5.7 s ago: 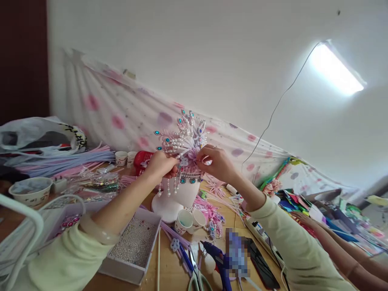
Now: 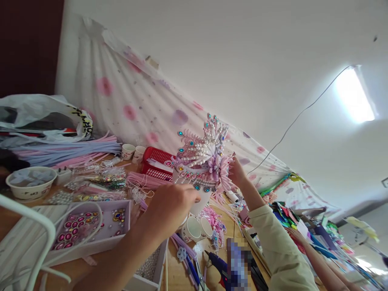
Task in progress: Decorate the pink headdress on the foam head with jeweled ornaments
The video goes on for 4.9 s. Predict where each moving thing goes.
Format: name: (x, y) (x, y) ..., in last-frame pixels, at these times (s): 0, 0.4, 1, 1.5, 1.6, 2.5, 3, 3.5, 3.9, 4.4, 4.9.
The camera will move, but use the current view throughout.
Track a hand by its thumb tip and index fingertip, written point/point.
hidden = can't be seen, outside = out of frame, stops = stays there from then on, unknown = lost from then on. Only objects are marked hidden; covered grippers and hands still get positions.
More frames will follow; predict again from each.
small pale blue flower ornament: (181, 254) (181, 254) (181, 254) (181, 254) (181, 254) (181, 254) (181, 254) (181, 254) (182, 252) (193, 270) (225, 218)
left hand: (191, 195)/(197, 199) (188, 210)/(188, 220) (208, 191)/(201, 185) (206, 185)/(199, 182) (204, 186)/(198, 181) (197, 183)/(194, 181) (179, 167)/(185, 169) (136, 235)/(139, 234) (157, 290)/(166, 281) (184, 270)/(193, 275) (185, 221)/(180, 205)
right hand: (231, 150)/(231, 165) (232, 149)/(232, 165) (230, 152)/(231, 164) (228, 151)/(229, 163) (228, 151)/(229, 164) (229, 149)/(230, 164) (239, 152)/(232, 162) (255, 259)/(251, 249) (186, 259)/(182, 251) (198, 274)/(196, 279) (226, 222)/(225, 224)

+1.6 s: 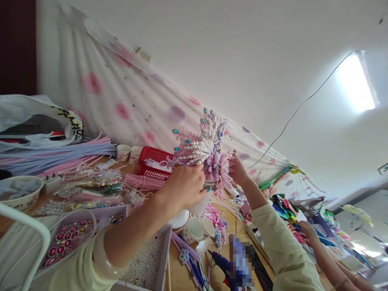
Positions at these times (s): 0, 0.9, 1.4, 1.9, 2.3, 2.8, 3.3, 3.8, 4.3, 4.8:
small pale blue flower ornament: (184, 256) (184, 256) (184, 256) (184, 256) (185, 254) (195, 277) (225, 217) (223, 196) (202, 250) (164, 259)
left hand: (205, 187)/(198, 182) (197, 184)/(194, 182) (176, 171)/(183, 172) (131, 251)/(136, 246) outside/(168, 290) (187, 279)/(197, 283) (186, 224)/(180, 207) (193, 207)/(181, 188) (200, 253)/(202, 266) (154, 259)/(157, 275)
right hand: (229, 148)/(230, 162) (229, 146)/(231, 162) (239, 149)/(233, 159) (263, 267)/(258, 256) (189, 262)/(185, 254) (201, 281)/(200, 287) (229, 223)/(227, 224) (224, 199)/(221, 199) (203, 254)/(202, 257) (209, 260)/(205, 264)

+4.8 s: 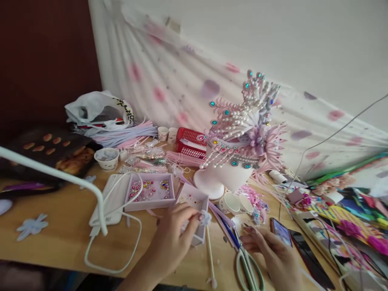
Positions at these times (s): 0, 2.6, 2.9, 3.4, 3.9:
small pale blue flower ornament: (205, 217) (218, 227) (218, 227) hidden hidden
small pink flower ornament: hidden (223, 187) (250, 158) (243, 149) (246, 148)
left hand: (197, 213)/(200, 225) (221, 179)/(221, 179) (255, 157)/(243, 155) (238, 150)/(240, 146) (241, 150)/(239, 147)

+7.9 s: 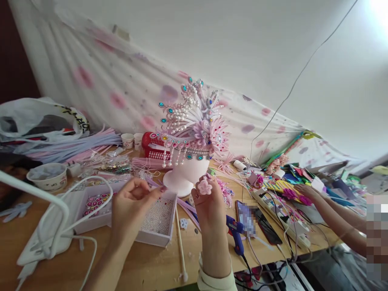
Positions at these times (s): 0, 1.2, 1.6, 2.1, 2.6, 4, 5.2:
small pink flower ornament: (204, 187) (183, 167) (190, 151) (198, 146) (199, 141) (190, 140) hidden
left hand: (163, 184)/(147, 194) (184, 168)/(180, 167) (186, 152)/(190, 152) (193, 147)/(199, 149) (193, 139)/(200, 140) (188, 144)/(192, 141) (195, 133)/(196, 137)
right hand: (208, 178)/(206, 180) (204, 152)/(214, 147) (197, 138)/(201, 132) (204, 135)/(202, 134) (204, 136)/(203, 134) (206, 136)/(204, 136) (207, 138)/(205, 138)

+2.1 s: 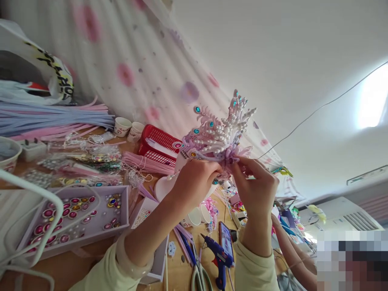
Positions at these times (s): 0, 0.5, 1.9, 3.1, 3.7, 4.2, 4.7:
small pink flower ornament: (223, 172) (225, 166) (215, 162) hidden hidden (219, 170) hidden
left hand: (217, 171)/(223, 175) (219, 162)/(225, 164) (212, 165)/(216, 163) (222, 154)/(219, 158) (223, 156)/(218, 158) (209, 187)/(216, 172) (209, 167)/(209, 167)
right hand: (235, 163)/(232, 160) (235, 163)/(232, 160) (237, 165)/(231, 162) (238, 168)/(232, 164) (236, 166)/(231, 161) (236, 166)/(232, 161) (299, 187)/(280, 192)

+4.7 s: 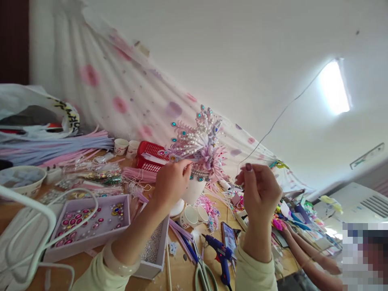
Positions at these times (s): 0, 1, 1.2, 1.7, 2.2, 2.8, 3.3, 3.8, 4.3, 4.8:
small pink flower ornament: hidden hidden hidden (173, 209) (175, 209) (200, 198) (201, 185) (208, 175) (210, 178) (210, 172)
left hand: (190, 166)/(192, 166) (199, 159)/(201, 160) (198, 160)/(199, 163) (171, 207)/(168, 207) (182, 208)/(175, 209) (204, 198)/(201, 194) (194, 186)/(201, 182) (204, 176)/(208, 175) (204, 179)/(211, 177) (186, 184)/(171, 169)
right hand: (247, 167)/(241, 174) (221, 188)/(215, 210) (218, 188)/(213, 210) (189, 200)/(183, 188) (181, 202)/(181, 198) (203, 191)/(202, 197) (233, 197)/(220, 211) (219, 195)/(211, 198) (212, 179)/(208, 179) (211, 172)/(209, 177)

